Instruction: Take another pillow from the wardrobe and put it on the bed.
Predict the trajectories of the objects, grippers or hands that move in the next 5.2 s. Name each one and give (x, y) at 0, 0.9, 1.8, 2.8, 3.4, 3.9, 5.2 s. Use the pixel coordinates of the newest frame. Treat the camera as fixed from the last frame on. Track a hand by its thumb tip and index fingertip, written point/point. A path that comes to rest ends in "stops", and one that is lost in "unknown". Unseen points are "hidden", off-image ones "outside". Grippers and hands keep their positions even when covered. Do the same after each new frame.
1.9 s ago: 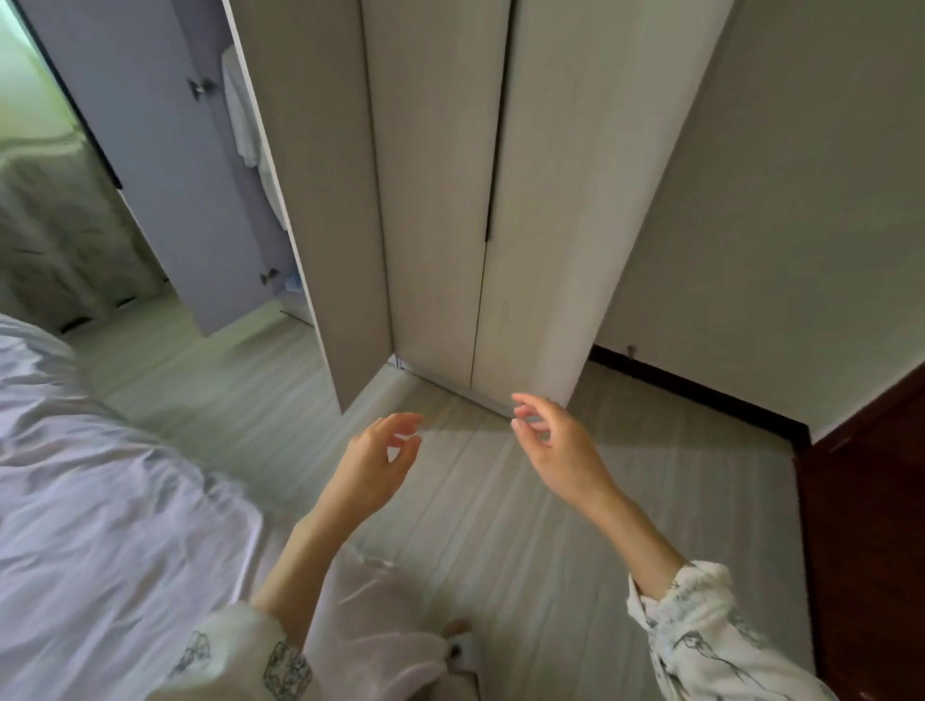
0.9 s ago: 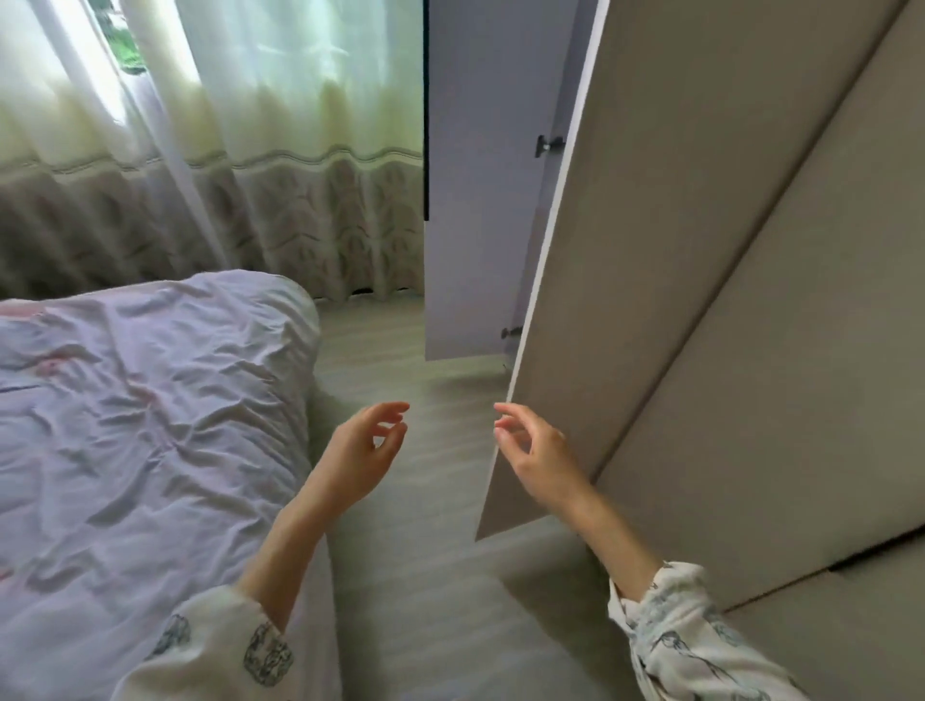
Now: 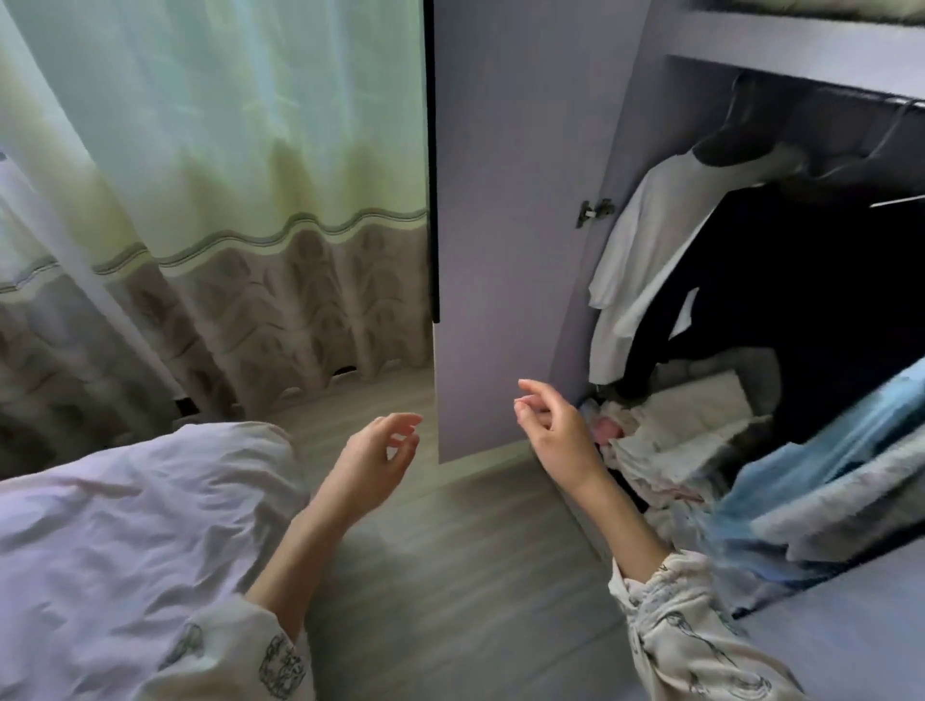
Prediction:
cream pillow with black polka dots: (831, 9) (831, 9) outside outside outside outside outside
left hand: (413, 437)/(418, 420) (748, 67)/(768, 49) outside (785, 109)/(835, 26) (831, 5)/outside (798, 50)/(834, 15) (805, 11)/outside
right hand: (516, 400)/(514, 381) (832, 28)/outside outside (865, 46)/outside (885, 20)/outside outside (853, 68)/outside

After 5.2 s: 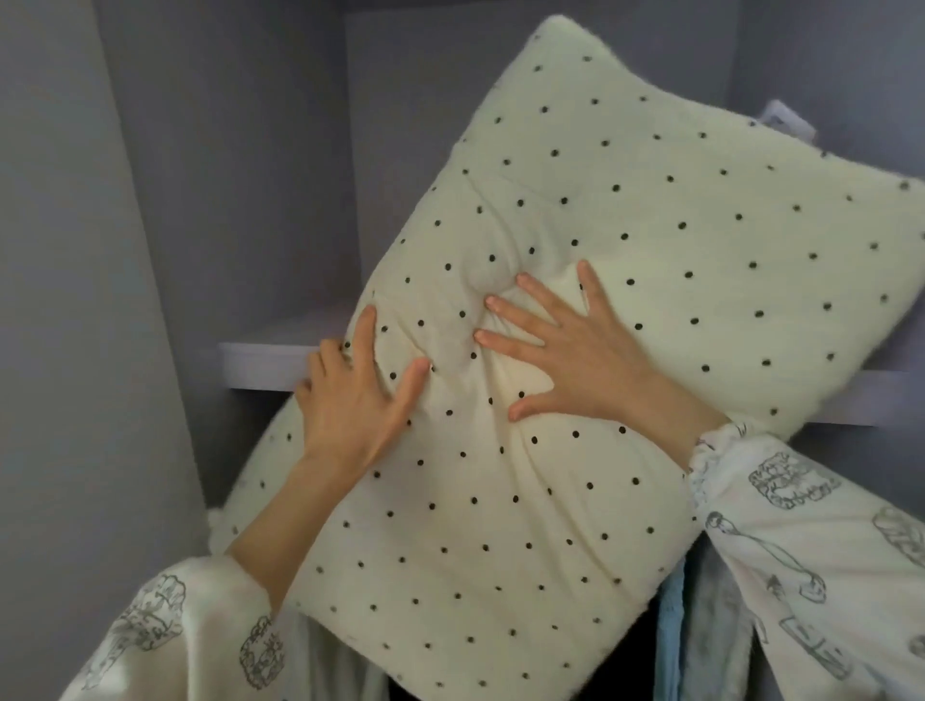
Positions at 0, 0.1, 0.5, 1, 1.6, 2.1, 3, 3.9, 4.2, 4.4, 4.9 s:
cream pillow with black polka dots: (549, 369) (551, 386) (555, 379) (546, 396) (543, 395) (515, 432) outside hidden hidden hidden hidden
left hand: (421, 361)/(367, 308) (413, 398)/(357, 350) (458, 338)/(448, 275) (442, 341)/(431, 285) (448, 341)/(397, 264) (427, 374)/(376, 280) outside unknown
right hand: (506, 408)/(480, 318) (490, 396)/(463, 299) (491, 373)/(487, 267) (636, 399)/(668, 342) (645, 402)/(752, 346) (638, 421)/(750, 356) outside/(881, 685) unknown

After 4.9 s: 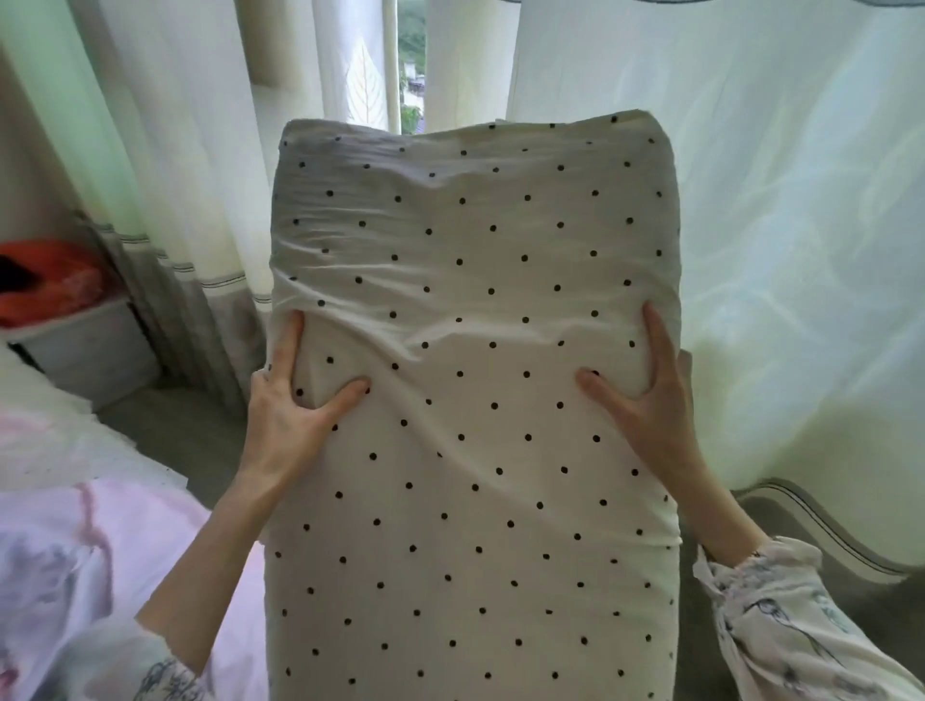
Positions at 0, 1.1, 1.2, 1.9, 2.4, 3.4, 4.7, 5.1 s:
cream pillow with black polka dots: (473, 441) (266, 266) (246, 261) (53, 227) outside outside outside outside
left hand: (369, 381)/(291, 300) (178, 265)/(83, 239) (156, 257)/(65, 234) outside outside outside outside outside
right hand: (579, 372)/(652, 296) (296, 225)/(307, 180) (270, 219)/(277, 176) (66, 174)/(63, 137) outside outside outside outside

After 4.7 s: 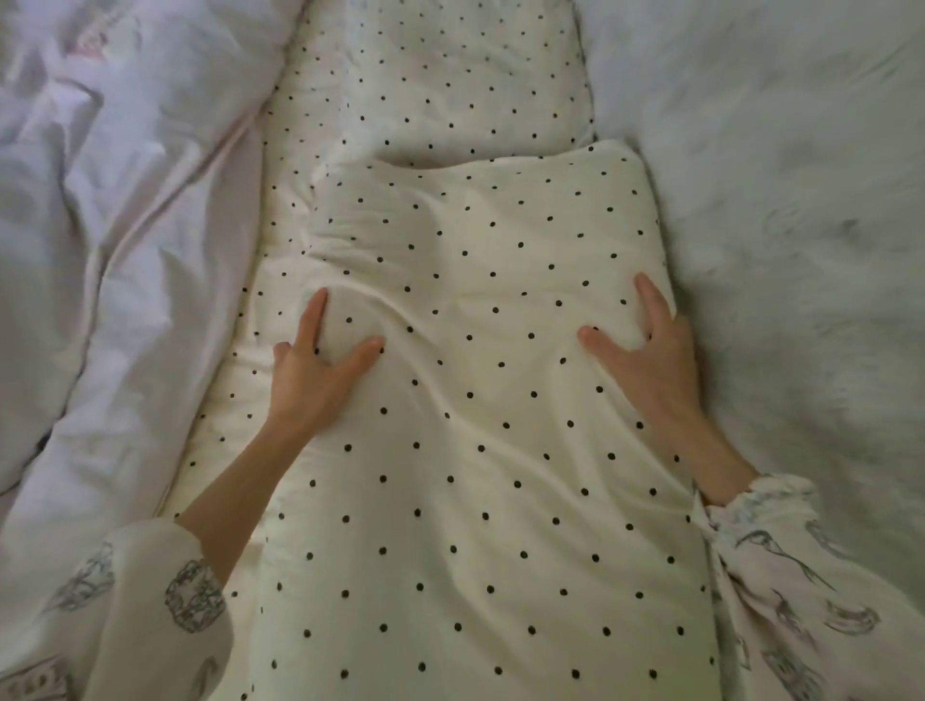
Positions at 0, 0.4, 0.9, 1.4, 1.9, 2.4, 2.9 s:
cream pillow with black polka dots: (488, 419) (484, 385) (472, 389) (479, 408) (474, 437) (473, 446) (475, 455)
left hand: (381, 336)/(319, 286) (394, 347)/(340, 301) (363, 365)/(308, 343) (373, 466)/(307, 419) (356, 591)/(284, 515) (355, 605)/(293, 525) (352, 618)/(310, 540)
right hand: (582, 329)/(640, 271) (580, 347)/(622, 309) (566, 364)/(615, 321) (592, 482)/(637, 437) (600, 572)/(672, 531) (617, 592)/(679, 547) (615, 618)/(673, 578)

